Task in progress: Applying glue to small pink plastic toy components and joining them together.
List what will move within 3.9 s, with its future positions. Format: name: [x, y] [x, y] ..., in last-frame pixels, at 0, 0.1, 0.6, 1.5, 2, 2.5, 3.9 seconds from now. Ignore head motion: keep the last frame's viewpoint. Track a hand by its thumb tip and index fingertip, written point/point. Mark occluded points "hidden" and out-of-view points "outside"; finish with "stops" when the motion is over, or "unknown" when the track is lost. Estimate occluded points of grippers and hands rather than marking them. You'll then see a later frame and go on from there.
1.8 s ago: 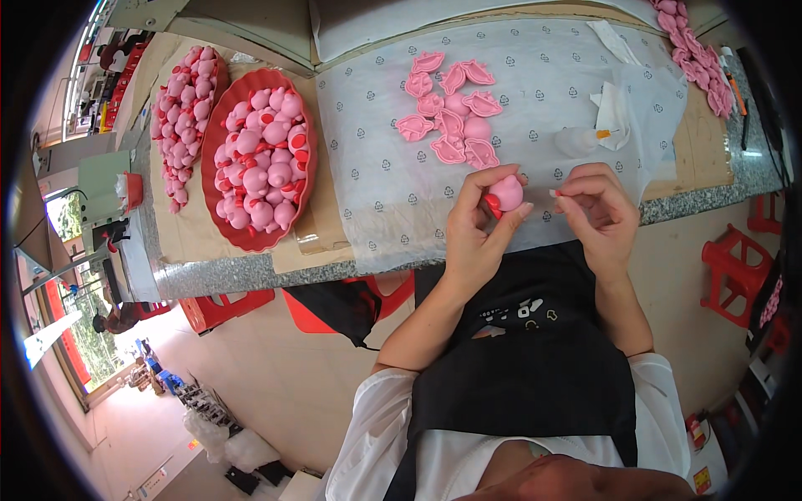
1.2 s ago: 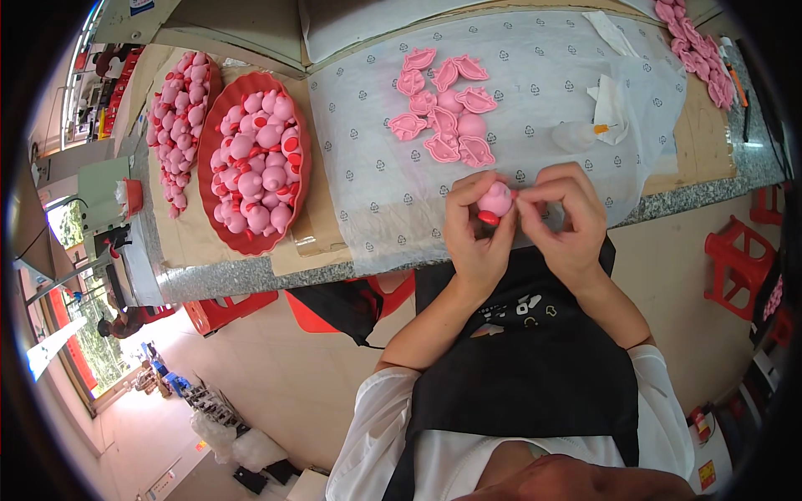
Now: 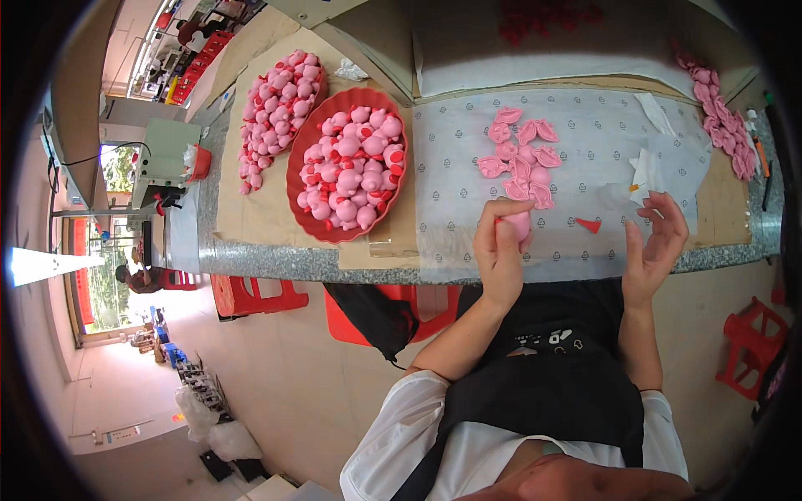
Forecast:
pink round toy with red feet: [516, 224] [513, 219] [333, 143] hidden hidden hidden hidden
white glue bottle with orange nozzle: [614, 195] [614, 195] [623, 196] [551, 26] [622, 138] [623, 231] [618, 245]
hollow pink toy half: [515, 189] [515, 189] [515, 189] [512, 196] [528, 207] [560, 216] [576, 223]
left hand: [510, 221]/[523, 205] [486, 219]/[523, 201] [362, 137]/[344, 127] [509, 202]/[507, 185] [532, 208]/[533, 191] [563, 218]/[559, 197] [574, 232]/[574, 216]
right hand: [631, 223]/[666, 197] [634, 221]/[665, 194] [616, 207]/[621, 177] [546, 32]/[546, 19] [592, 142]/[594, 126] [590, 224]/[590, 208] [586, 234]/[592, 212]

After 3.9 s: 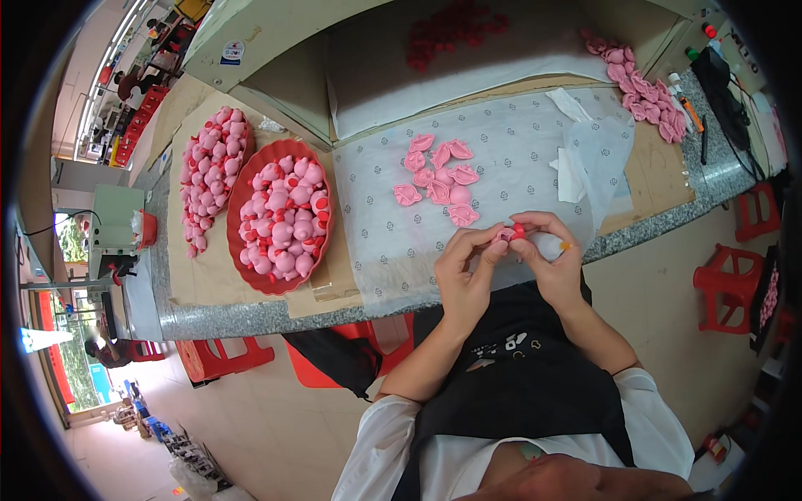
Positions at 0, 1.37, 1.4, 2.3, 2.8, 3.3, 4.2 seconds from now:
white glue bottle with orange nozzle: [549, 247] [553, 259] [551, 261] [549, 258] [569, 251] [617, 236] [559, 307]
hollow pink toy half: [503, 235] [536, 259] [536, 260] [519, 277] [499, 266] [497, 255] [505, 259]
red toy feet piece: [519, 232] [529, 252] [528, 254] [514, 276] [483, 265] [499, 270] [505, 275]
left hand: [502, 245]/[500, 230] [514, 249]/[512, 242] [513, 249]/[509, 243] [496, 293]/[488, 249] [458, 277]/[456, 229] [471, 260]/[499, 230] [486, 268]/[509, 236]
right hand: [516, 243]/[518, 221] [524, 267]/[524, 247] [522, 269]/[521, 249] [518, 276]/[510, 266] [551, 274]/[557, 234] [611, 254]/[624, 218] [529, 330]/[570, 290]

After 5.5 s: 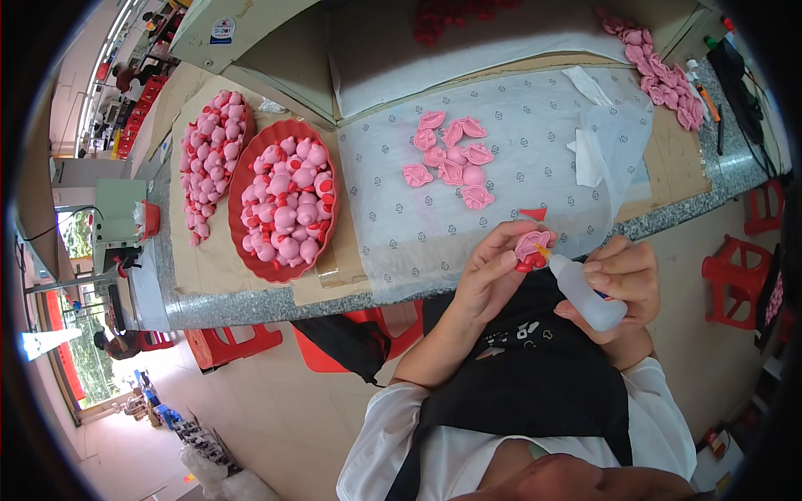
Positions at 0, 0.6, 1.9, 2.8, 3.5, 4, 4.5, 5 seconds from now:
white glue bottle with orange nozzle: [586, 293] [600, 284] [598, 291] [603, 295] [590, 298] [586, 299] [583, 292] [661, 213]
hollow pink toy half: [533, 245] [530, 245] [524, 239] [519, 236] [522, 239] [524, 240] [528, 240] [487, 231]
red toy feet piece: [530, 263] [530, 262] [527, 256] [524, 253] [523, 257] [526, 257] [526, 259] [491, 249]
left hand: [512, 259]/[534, 224] [508, 260]/[527, 221] [505, 255]/[520, 215] [498, 248]/[516, 210] [499, 250]/[518, 211] [503, 251]/[522, 211] [509, 252]/[528, 216] [464, 246]/[479, 209]
right hand: [551, 312]/[594, 286] [564, 299]/[607, 274] [557, 305]/[604, 274] [565, 316]/[613, 280] [553, 322]/[601, 285] [547, 322]/[594, 287] [548, 317]/[592, 282] [645, 225]/[669, 195]

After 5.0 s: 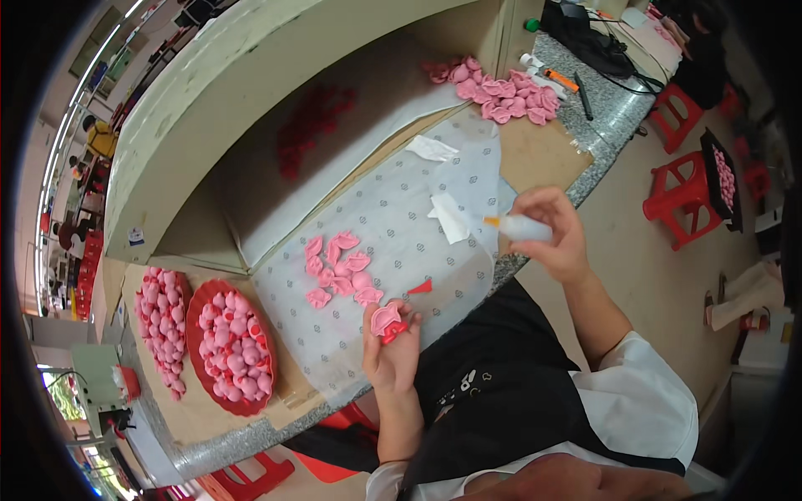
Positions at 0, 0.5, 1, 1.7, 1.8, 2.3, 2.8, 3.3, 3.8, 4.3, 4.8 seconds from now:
white glue bottle with orange nozzle: [524, 228] [511, 112] [568, 158] [481, 304] [453, 325] [460, 305] [453, 300] [458, 296] [448, 297] [454, 288] [467, 335]
hollow pink toy half: [385, 319] [392, 307] [390, 305] [395, 273] [376, 274] [375, 300] [405, 310] [413, 311] [420, 312] [423, 309] [426, 340]
red toy feet piece: [393, 332] [399, 320] [398, 318] [405, 285] [386, 283] [384, 312] [414, 328] [428, 336] [433, 324] [425, 324] hidden
domed pink toy half: hidden hidden hidden [446, 304] [420, 322] [421, 307] [415, 310] [427, 316] [426, 311] [429, 308] [427, 341]
left hand: [370, 339]/[372, 304] [375, 326]/[375, 291] [376, 323]/[377, 289] [378, 292]/[381, 260] [361, 293]/[365, 260] [354, 318]/[361, 279] [396, 324]/[397, 277] [419, 332]/[402, 278] [427, 336]/[423, 294] [412, 339]/[399, 297] [431, 353]/[417, 339]
right hand: [513, 248]/[524, 208] [510, 118]/[511, 102] [562, 165]/[561, 146] [460, 295]/[454, 285] [434, 321]/[426, 309] [423, 327]/[411, 298] [427, 325]/[408, 295] [442, 328]/[419, 301] [433, 302]/[422, 304] [437, 315]/[424, 300] [433, 357]/[426, 327]

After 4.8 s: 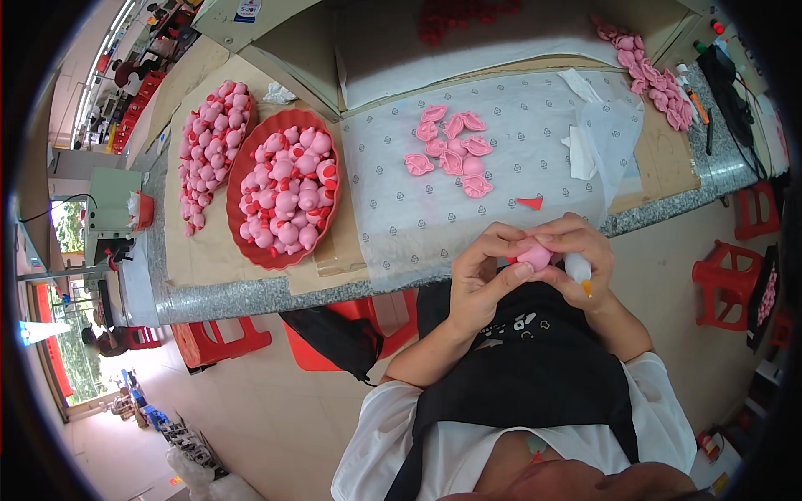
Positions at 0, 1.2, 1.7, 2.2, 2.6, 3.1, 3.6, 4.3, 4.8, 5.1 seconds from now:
white glue bottle with orange nozzle: [578, 267] [576, 240] [592, 166] [549, 223] [605, 192] [540, 263] [566, 232] [568, 234] [532, 40] [491, 22]
hollow pink toy half: [534, 254] [518, 240] [486, 220] [496, 231] [511, 229] [507, 228] [503, 227] [504, 236] hidden hidden
domed pink toy half: [534, 256] [518, 240] [486, 220] [496, 231] [512, 229] [508, 228] [505, 227] [504, 236] hidden hidden
small white tissue: [580, 152] [580, 152] [585, 146] [510, 232] [569, 187] [507, 231] [562, 173] stops
left hand: [528, 271]/[524, 250] [506, 257]/[501, 232] [480, 229]/[490, 203] [485, 229]/[507, 209] [521, 244]/[515, 213] [512, 236]/[505, 206] [509, 245]/[493, 212] [507, 250]/[489, 216] [335, 178]/[318, 148] [468, 139]/[457, 112]
right hand: [531, 275]/[544, 239] [536, 253]/[545, 242] [595, 172]/[591, 148] [513, 236]/[511, 215] [570, 186]/[578, 182] [515, 239]/[525, 233] [528, 232]/[536, 209] [527, 239]/[530, 218] [525, 48]/[519, 34] [497, 28]/[488, 8]

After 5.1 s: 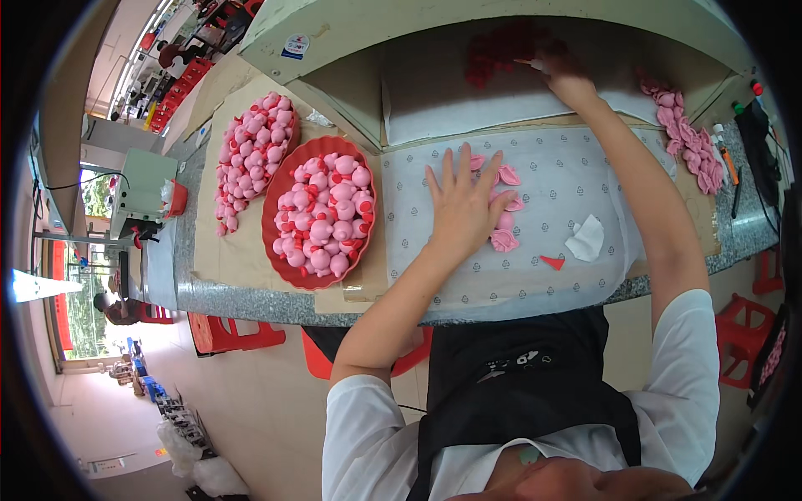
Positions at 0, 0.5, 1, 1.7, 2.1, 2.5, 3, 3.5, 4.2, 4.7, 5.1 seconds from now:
white glue bottle with orange nozzle: [539, 64] [529, 70] [594, 146] [578, 284] [581, 279] [593, 273] [587, 288] [615, 297] [587, 353] stops
hollow pink toy half: hidden [515, 191] [505, 241] [535, 270] [539, 279] [554, 275] [552, 296] [532, 286] [540, 294] [542, 296] hidden
red toy feet piece: hidden hidden [556, 149] [548, 268] [553, 275] [568, 269] [563, 300] [534, 303] [536, 310] [537, 312] hidden
left hand: [504, 190]/[496, 161] [514, 203]/[519, 181] [515, 242]/[519, 220] [532, 275]/[534, 261] [536, 280]/[542, 266] [552, 273]/[556, 251] [551, 319]/[557, 275] [512, 299]/[537, 258] [518, 300]/[546, 269] [520, 303]/[548, 273] unknown
right hand: [545, 71]/[537, 49] [524, 73]/[528, 58] [568, 155]/[562, 145] [545, 277]/[547, 253] [544, 288]/[546, 265] [561, 279]/[562, 263] [564, 296]/[562, 284] [606, 312]/[618, 278] [558, 366]/[596, 342] stops

